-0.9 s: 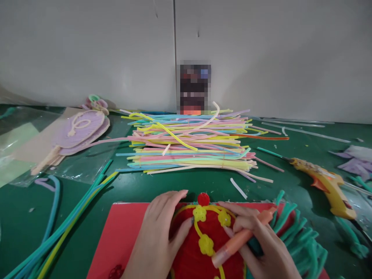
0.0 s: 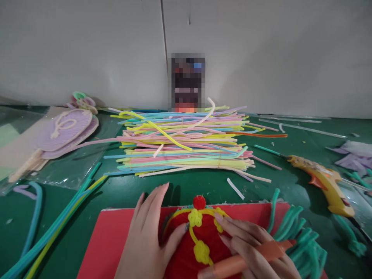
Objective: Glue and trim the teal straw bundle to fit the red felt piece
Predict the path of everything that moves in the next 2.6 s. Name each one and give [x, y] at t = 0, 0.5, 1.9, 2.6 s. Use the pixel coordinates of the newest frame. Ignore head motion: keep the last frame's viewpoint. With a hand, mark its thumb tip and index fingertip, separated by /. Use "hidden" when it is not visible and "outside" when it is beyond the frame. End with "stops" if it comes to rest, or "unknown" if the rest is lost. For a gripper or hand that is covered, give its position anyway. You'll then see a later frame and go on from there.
orange marker pen: [247, 260] [248, 259] [249, 242] outside
red felt fan with yellow flowers: [202, 252] [202, 252] [203, 271] [206, 267]
left hand: [179, 218]/[169, 187] [180, 219]/[168, 185] outside/[212, 275] outside/[222, 248]
right hand: [236, 248]/[221, 242] [237, 249]/[223, 240] [241, 244]/[225, 228] [353, 266]/[306, 250]

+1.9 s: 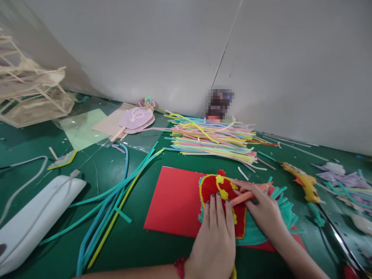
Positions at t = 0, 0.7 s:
orange marker pen: [250, 195] [324, 212]
left hand: [227, 223]/[229, 202] [227, 213]/[234, 196]
right hand: [245, 195]/[236, 188] [295, 186]/[279, 189]

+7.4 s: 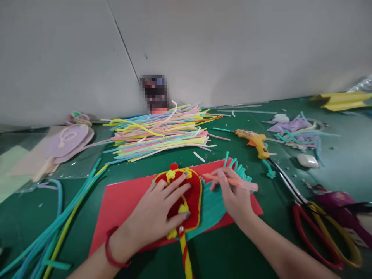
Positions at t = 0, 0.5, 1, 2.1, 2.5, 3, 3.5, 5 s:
orange marker pen: [231, 181] [231, 181] [224, 186] [233, 199] [232, 198] [225, 189] [227, 192] [231, 215]
left hand: [183, 211]/[191, 186] [189, 205]/[193, 179] [185, 204]/[192, 182] [186, 205]/[193, 182] [187, 204]/[193, 182] [187, 204]/[193, 182] [188, 205]/[193, 182] [191, 207]/[194, 183]
right hand: [219, 172]/[212, 179] [220, 172]/[215, 178] [215, 179]/[214, 190] [218, 187]/[222, 202] [217, 185]/[221, 200] [213, 182]/[210, 188] [216, 182]/[217, 195] [219, 201]/[220, 210]

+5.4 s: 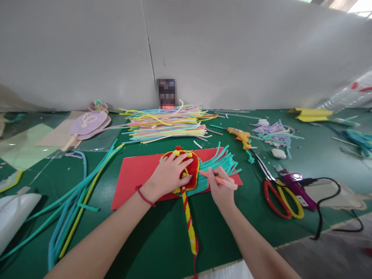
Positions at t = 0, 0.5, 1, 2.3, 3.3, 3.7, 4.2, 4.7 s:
orange marker pen: [219, 180] [217, 181] [217, 185] [220, 191] [223, 192] [213, 193] stops
right hand: [209, 169]/[211, 182] [207, 171]/[210, 183] [207, 174]/[210, 187] [209, 179]/[214, 195] [213, 180]/[217, 197] [203, 181]/[205, 196] [202, 182]/[205, 199] [201, 184]/[205, 201]

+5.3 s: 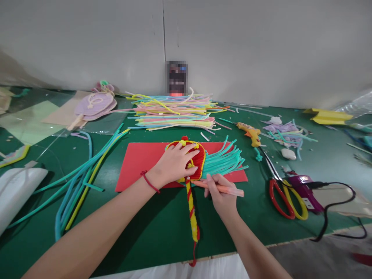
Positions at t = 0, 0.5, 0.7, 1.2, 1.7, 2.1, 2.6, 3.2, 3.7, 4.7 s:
orange marker pen: [219, 188] [230, 185] [221, 187] [219, 188] [229, 186] [230, 183] [237, 182] [239, 169] [176, 129] [169, 132]
right hand: [207, 176]/[209, 192] [220, 171]/[219, 189] [211, 173]/[212, 190] [208, 176]/[210, 193] [218, 172]/[217, 189] [220, 171]/[219, 187] [228, 169]/[225, 182] [224, 157]/[226, 161] [161, 131]/[167, 134] [159, 132]/[166, 143]

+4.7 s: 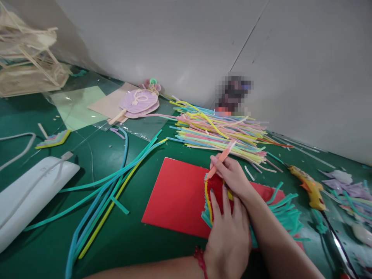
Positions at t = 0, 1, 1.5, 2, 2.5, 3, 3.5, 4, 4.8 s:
orange marker pen: [221, 159] [210, 158] [213, 156] [212, 156] [213, 156] [211, 158] [217, 153] [216, 154] [221, 154]
right hand: [210, 157]/[211, 170] [202, 160]/[208, 170] [205, 157]/[210, 167] [205, 157]/[210, 167] [204, 158]/[210, 168] [203, 160]/[209, 170] [209, 154]/[213, 164] stops

